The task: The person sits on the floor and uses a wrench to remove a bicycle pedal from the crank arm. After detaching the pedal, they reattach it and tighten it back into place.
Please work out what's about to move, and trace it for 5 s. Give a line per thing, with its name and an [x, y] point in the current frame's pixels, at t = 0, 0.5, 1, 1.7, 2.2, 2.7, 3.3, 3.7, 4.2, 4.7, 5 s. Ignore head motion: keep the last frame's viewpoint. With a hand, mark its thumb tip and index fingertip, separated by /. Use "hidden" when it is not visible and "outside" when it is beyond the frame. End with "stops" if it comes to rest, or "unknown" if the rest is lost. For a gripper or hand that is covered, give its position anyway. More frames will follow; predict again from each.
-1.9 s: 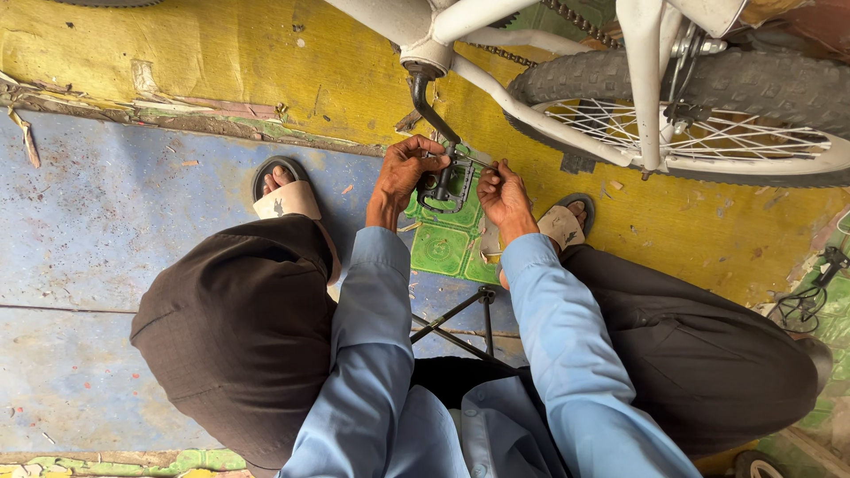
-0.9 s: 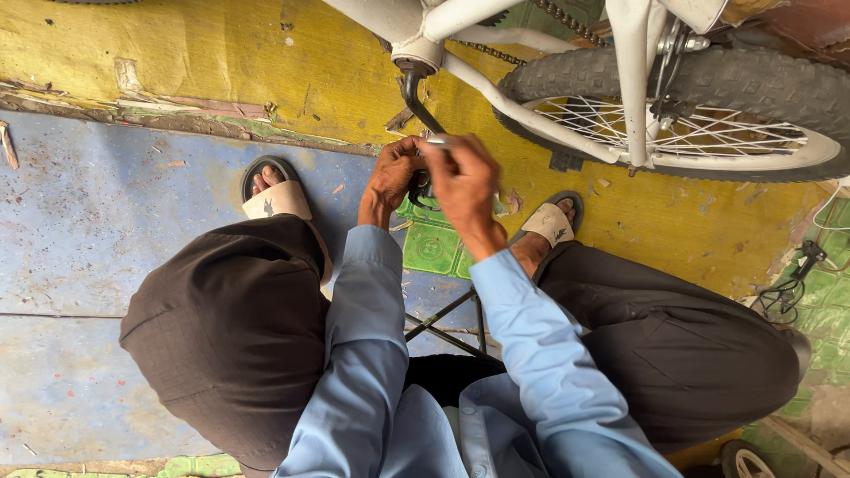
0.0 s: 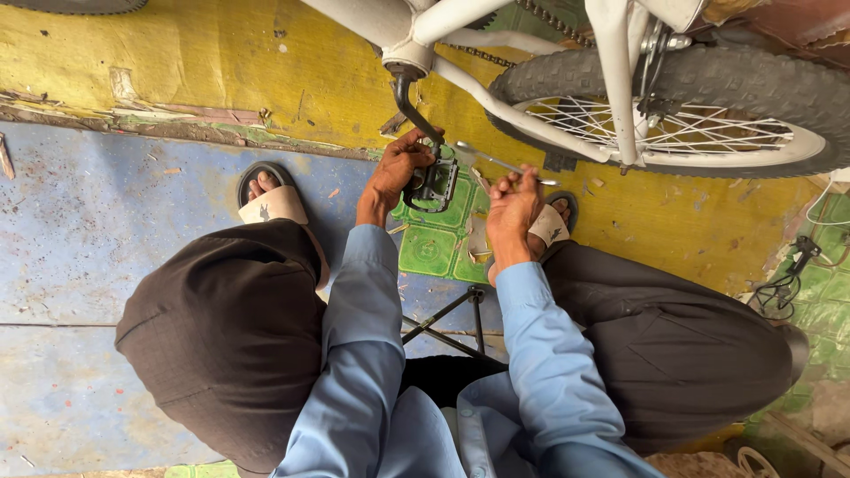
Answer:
silver wrench: [505, 165] [474, 167] [469, 159] [482, 147] [410, 135] [482, 139] [488, 160] [469, 149] [371, 147] [498, 148] [485, 166]
black bicycle pedal: [430, 183] [431, 180] [431, 180] [429, 180] [412, 193] [429, 182] [430, 181] [431, 183] [448, 179] [429, 179] [429, 179]
left hand: [430, 160]/[440, 133] [431, 155]/[440, 132] [429, 155]/[440, 132] [428, 156]/[437, 130] [427, 153]/[433, 136] [440, 172]/[442, 133] [439, 171]/[440, 131] [440, 170]/[442, 133] [426, 166]/[426, 144] [436, 160]/[434, 132] [425, 149]/[424, 150]
right hand: [536, 167]/[524, 166] [497, 163]/[488, 167] [482, 158]/[476, 161] [497, 144]/[490, 146] [412, 144]/[412, 138] [488, 138]/[485, 137] [516, 160]/[505, 160] [465, 146]/[463, 145] [367, 153]/[380, 150] [520, 145]/[510, 143] [514, 169]/[503, 169]

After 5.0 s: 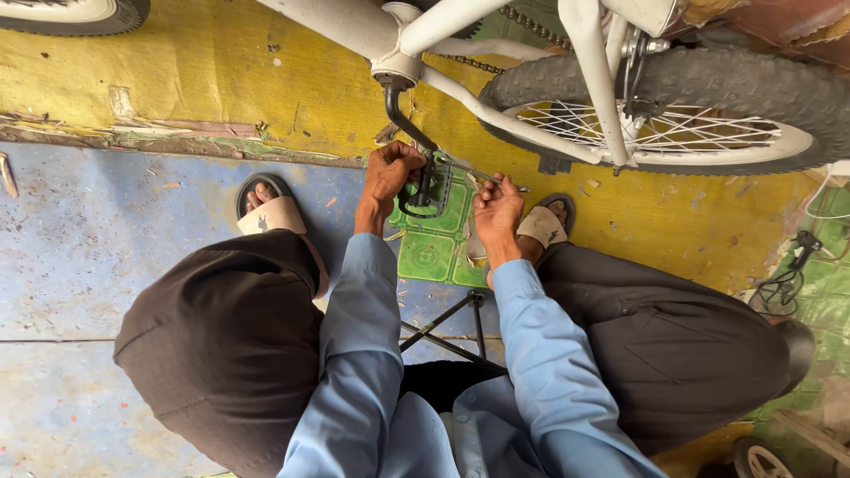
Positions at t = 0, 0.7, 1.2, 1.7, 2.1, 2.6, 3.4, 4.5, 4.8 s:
silver wrench: [481, 174] [454, 164] [468, 164] [384, 148] [473, 151] [468, 169] [431, 147] [459, 166] [472, 159]
black bicycle pedal: [425, 189] [423, 189] [424, 190] [423, 189] [421, 188] [421, 188] [405, 187] [415, 186] [413, 188]
left hand: [420, 160]/[419, 160] [418, 156]/[415, 155] [417, 157]/[420, 155] [389, 151]/[403, 153] [408, 153]/[416, 152] [411, 159]/[418, 154] [391, 154]/[404, 146] [419, 167]/[412, 156] [418, 168]/[411, 157]
right hand: [509, 176]/[498, 176] [469, 163]/[465, 165] [490, 161]/[480, 163] [385, 152]/[391, 141] [477, 148]/[474, 148] [490, 170]/[481, 171] [423, 153]/[423, 154] [481, 165]/[472, 167] [486, 158]/[475, 158]

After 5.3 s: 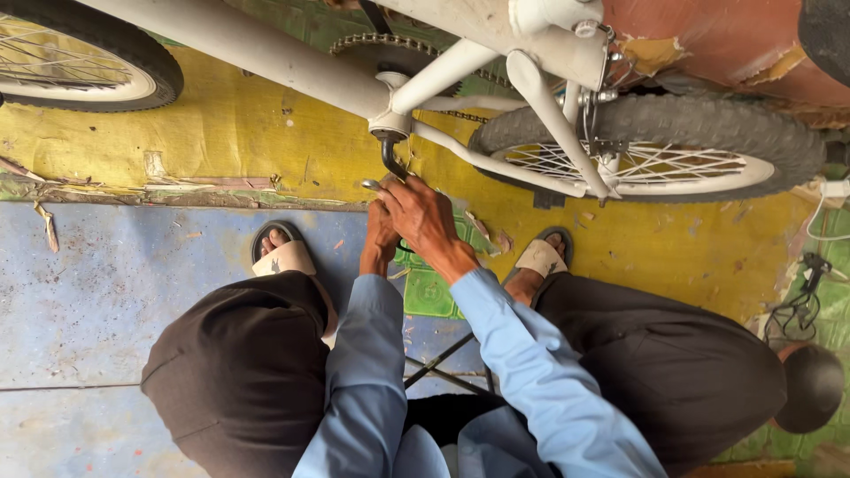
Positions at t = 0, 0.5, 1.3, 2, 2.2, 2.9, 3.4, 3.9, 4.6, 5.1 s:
silver wrench: [376, 186] [389, 177] [470, 206] [443, 204] [457, 199] [366, 201] [475, 200] [443, 207] [411, 184] [442, 190]
black bicycle pedal: hidden hidden [424, 223] [422, 226] [420, 225] [417, 224] [415, 224] [417, 223] [399, 230] [409, 222]
left hand: [408, 198]/[403, 203] [412, 200]/[407, 189] [418, 204]/[423, 184] [416, 202]/[417, 202] [413, 202]/[421, 183] [386, 196]/[398, 193] [401, 201]/[406, 196] [404, 201]/[408, 195] [392, 202]/[406, 198] [394, 194]/[402, 195]
right hand: [380, 196]/[385, 191] [390, 189]/[390, 186] [491, 205]/[481, 207] [459, 198]/[453, 201] [475, 194]/[465, 197] [367, 201]/[371, 192] [496, 196]/[486, 196] [456, 203]/[449, 205] [408, 191]/[406, 189] [441, 191]/[439, 188]

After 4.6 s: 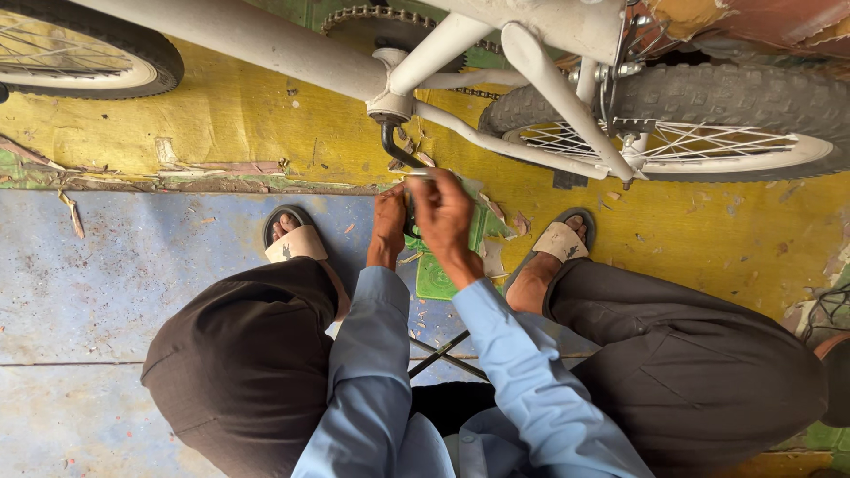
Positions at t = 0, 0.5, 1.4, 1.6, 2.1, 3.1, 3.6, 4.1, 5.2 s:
silver wrench: [420, 173] [454, 178] [452, 189] [461, 186] [455, 171] [487, 183] [465, 164] [434, 165] [489, 183]
black bicycle pedal: [412, 218] [422, 210] [428, 209] [430, 212] [429, 207] [423, 204] [426, 202] [419, 203] [430, 211]
left hand: [404, 188]/[419, 184] [405, 181]/[414, 181] [415, 185]/[415, 176] [414, 188]/[418, 178] [412, 177]/[421, 175] [424, 198]/[418, 179] [428, 196]/[423, 175] [421, 185]/[421, 176] [427, 191]/[424, 182]
right hand: [416, 181]/[415, 178] [452, 180]/[451, 176] [461, 183]/[454, 186] [470, 179]/[463, 182] [446, 173]/[447, 171] [487, 183]/[479, 181] [454, 169]/[451, 169] [428, 174]/[437, 176] [507, 179]/[496, 178]

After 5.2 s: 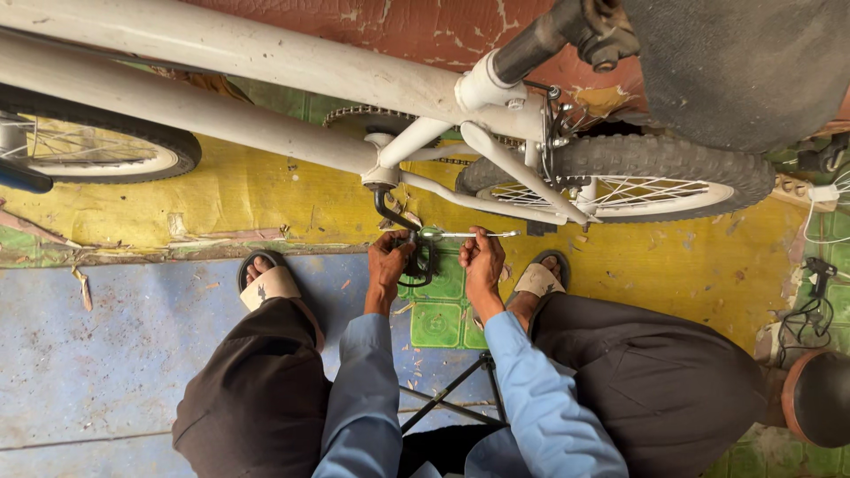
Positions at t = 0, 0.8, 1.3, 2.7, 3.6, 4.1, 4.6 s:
silver wrench: [467, 235] [443, 243] [438, 242] [469, 236] [434, 240] [450, 229] [426, 221]
right hand: [483, 231]/[474, 230] [441, 238]/[439, 240] [446, 237]/[439, 240] [478, 233]/[471, 233] [430, 233]/[425, 237] [451, 230]/[447, 235] [420, 227]/[420, 229]

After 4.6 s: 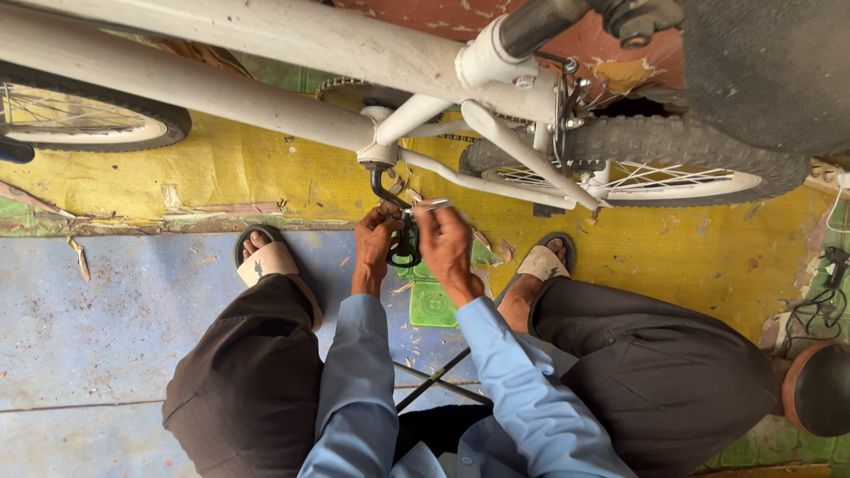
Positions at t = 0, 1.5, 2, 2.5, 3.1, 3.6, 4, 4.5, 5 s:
silver wrench: [428, 206] [388, 213] [359, 212] [471, 216] [443, 219] [455, 219] [374, 219] [462, 216] [443, 209]
left hand: [399, 222]/[398, 213] [397, 226]/[402, 222] [397, 221]/[392, 217] [401, 231]/[401, 216] [406, 229]/[405, 211] [412, 232]/[406, 214] [381, 226]/[391, 223] [406, 228]/[405, 214] [407, 228]/[405, 215]
right hand: [420, 212]/[421, 214] [392, 217]/[394, 208] [374, 216]/[380, 224] [480, 211]/[472, 210] [441, 216]/[435, 218] [461, 213]/[453, 214] [381, 219]/[384, 211] [468, 212]/[460, 212] [435, 213]/[431, 212]

